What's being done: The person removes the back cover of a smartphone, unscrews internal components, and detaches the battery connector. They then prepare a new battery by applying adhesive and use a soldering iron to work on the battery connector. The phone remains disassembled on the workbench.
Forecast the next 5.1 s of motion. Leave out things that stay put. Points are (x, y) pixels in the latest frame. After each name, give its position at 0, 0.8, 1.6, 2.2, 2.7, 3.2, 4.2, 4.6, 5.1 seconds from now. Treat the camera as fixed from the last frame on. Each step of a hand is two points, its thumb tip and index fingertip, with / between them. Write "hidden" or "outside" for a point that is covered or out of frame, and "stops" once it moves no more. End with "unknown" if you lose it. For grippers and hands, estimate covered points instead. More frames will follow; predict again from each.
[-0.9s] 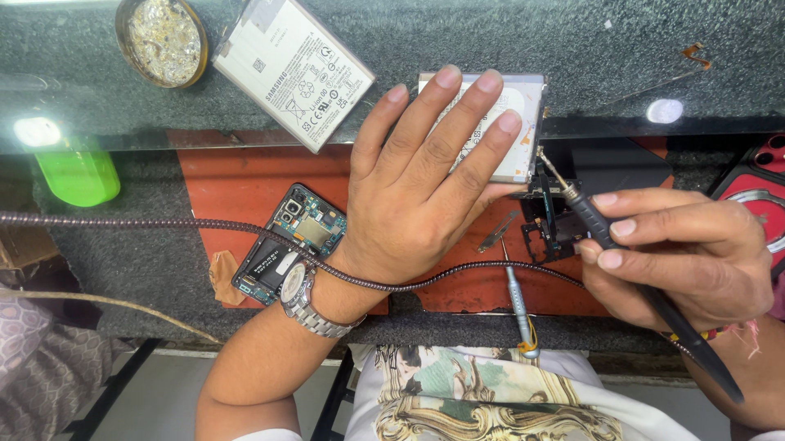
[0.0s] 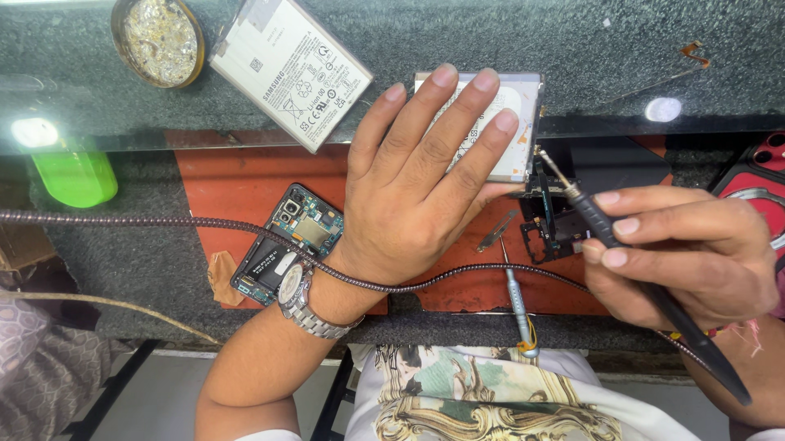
black soldering iron: (632, 263) (631, 258) (662, 212) (661, 215) (660, 212) (665, 228) (626, 269) stops
left hand: (509, 181)/(510, 113) (510, 180)/(512, 112) (504, 198)/(499, 129) stops
right hand: (578, 244)/(616, 246) (583, 239)/(615, 243) (650, 213)/(689, 191) (643, 216)/(682, 197) (646, 211)/(683, 191) (634, 232)/(677, 222) (586, 260)/(616, 264) stops

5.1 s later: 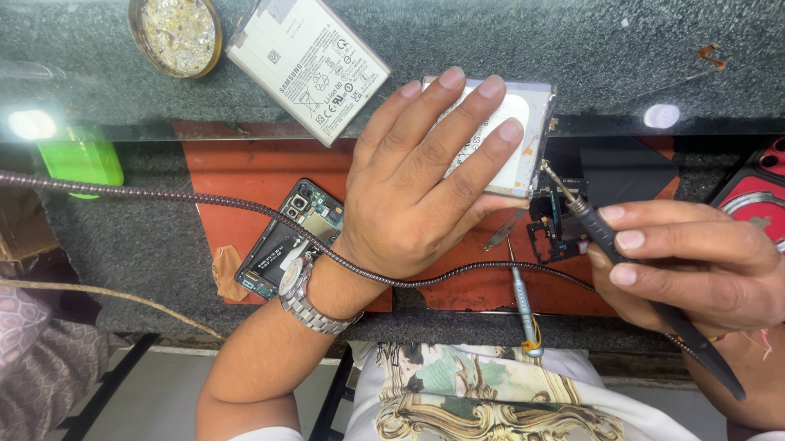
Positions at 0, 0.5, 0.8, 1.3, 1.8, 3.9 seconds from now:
black soldering iron: (634, 271) (634, 271) (634, 271) (640, 268) (671, 213) (670, 213)
right hand: (589, 260)/(622, 268) (591, 263)/(624, 271) (585, 262)/(622, 270) (601, 245)/(634, 254) (665, 218)/(697, 195) (663, 218)/(695, 198)

